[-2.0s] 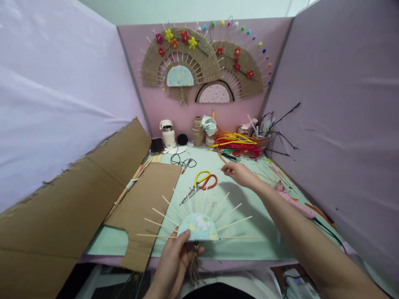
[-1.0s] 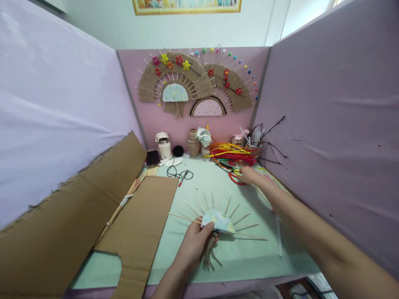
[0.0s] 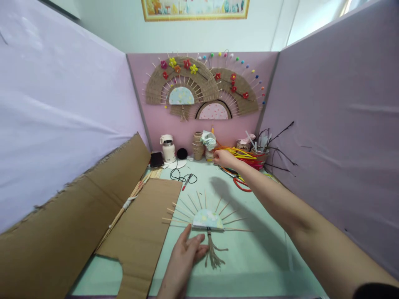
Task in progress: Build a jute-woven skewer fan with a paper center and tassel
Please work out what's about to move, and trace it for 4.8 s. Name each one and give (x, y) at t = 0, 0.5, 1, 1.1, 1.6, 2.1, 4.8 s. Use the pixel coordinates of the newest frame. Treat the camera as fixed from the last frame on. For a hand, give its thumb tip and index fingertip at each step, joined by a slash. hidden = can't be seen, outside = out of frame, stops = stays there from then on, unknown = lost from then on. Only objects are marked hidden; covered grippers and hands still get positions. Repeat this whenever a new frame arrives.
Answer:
spool of jute twine: (198, 146) (198, 146) (195, 148) (195, 148) (198, 147) (205, 183) (233, 188)
left hand: (202, 231)/(191, 224) (205, 247)/(191, 228) unknown
right hand: (212, 161)/(213, 157) (196, 136)/(198, 130) (192, 141)/(194, 136) (191, 141)/(193, 137) (210, 143)/(215, 147) (228, 178)/(231, 180) (254, 185)/(253, 187)

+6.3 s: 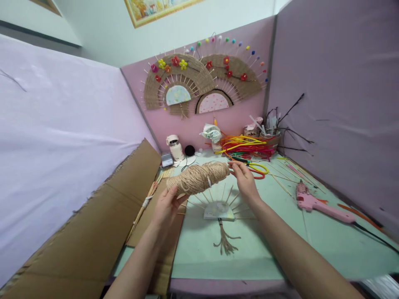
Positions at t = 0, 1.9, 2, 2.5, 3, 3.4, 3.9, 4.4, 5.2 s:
spool of jute twine: (198, 178) (197, 172) (194, 169) (193, 172) (194, 169) (196, 170) (173, 162) (165, 163) (195, 178)
left hand: (178, 184)/(181, 179) (179, 177)/(180, 172) (174, 172)/(176, 169) (175, 171)/(176, 171) (176, 169)/(179, 167) (177, 170)/(180, 168) (153, 169)/(157, 164) (144, 165)/(151, 158) (169, 170)/(175, 170)
right hand: (232, 163)/(228, 164) (234, 167)/(235, 172) (236, 166)/(237, 170) (250, 162)/(251, 165) (234, 166)/(237, 163) (241, 163)/(242, 166) (267, 159)/(275, 161) (273, 159)/(279, 158) (221, 177)/(219, 174)

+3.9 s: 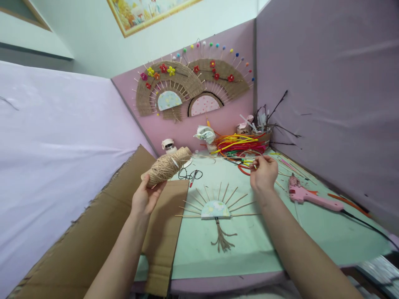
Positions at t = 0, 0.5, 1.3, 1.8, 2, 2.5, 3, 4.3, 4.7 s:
spool of jute twine: (167, 166) (159, 168) (188, 180) (167, 163) (171, 173) (173, 156) (183, 140) (221, 171) (239, 152)
left hand: (148, 174)/(151, 169) (138, 171)/(145, 164) (161, 174)/(168, 174) (147, 169)/(153, 166) (148, 170)/(154, 167) (155, 157)/(158, 156) (162, 142)/(167, 141) unknown
right hand: (257, 156)/(264, 157) (263, 155)/(268, 154) (213, 177)/(211, 175) (248, 153)/(244, 157) (268, 154)/(262, 152) (300, 151)/(297, 141) (239, 162)/(241, 154) (244, 148)/(239, 150) (264, 145)/(264, 146)

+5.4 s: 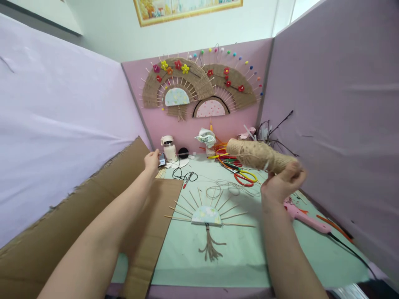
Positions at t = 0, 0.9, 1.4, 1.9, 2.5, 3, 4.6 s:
spool of jute twine: (261, 156) (231, 155) (192, 166) (171, 156) (176, 146) (209, 196) (198, 191)
left hand: (160, 146)/(161, 148) (203, 146)/(207, 149) (185, 152)/(183, 153) (167, 148)/(161, 151) (152, 143)/(161, 144) (197, 168)/(197, 171) (182, 166)/(185, 169)
right hand: (294, 162)/(289, 160) (267, 157)/(248, 152) (232, 165)/(234, 174) (270, 159)/(263, 168) (247, 163)/(252, 166) (220, 178)/(222, 190) (228, 169)/(225, 175)

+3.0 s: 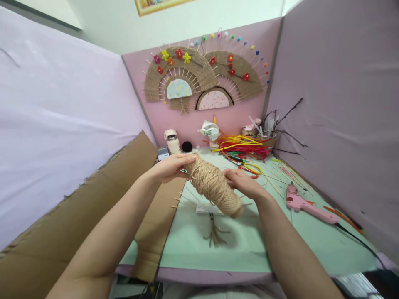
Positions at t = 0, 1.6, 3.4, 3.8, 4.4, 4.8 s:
spool of jute twine: (212, 184) (202, 178) (153, 139) (190, 141) (204, 144) (206, 142)
left hand: (200, 158)/(200, 162) (185, 156)/(188, 160) (148, 135)/(145, 139) (188, 131)/(187, 135) (206, 137)/(200, 129) (206, 137)/(202, 125)
right hand: (224, 168)/(226, 180) (231, 160)/(229, 166) (282, 158)/(274, 158) (290, 154)/(278, 156) (267, 153)/(259, 157) (263, 151)/(256, 158)

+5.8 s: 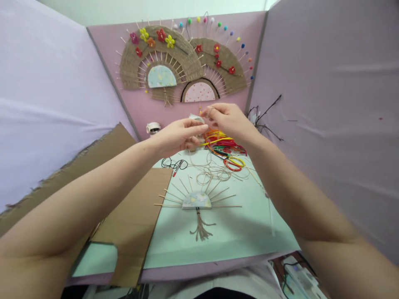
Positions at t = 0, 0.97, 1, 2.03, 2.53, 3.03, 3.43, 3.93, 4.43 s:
left hand: (210, 127)/(207, 127) (125, 107)/(123, 112) (132, 114)/(128, 118) (152, 127)/(153, 131) (148, 133)/(144, 131) unknown
right hand: (206, 108)/(203, 117) (227, 173)/(228, 169) (227, 174)/(227, 170) (237, 111)/(239, 106) (255, 86)/(254, 89) (271, 79)/(276, 72) (248, 64)/(251, 53) (259, 59)/(263, 48) (274, 52)/(280, 41)

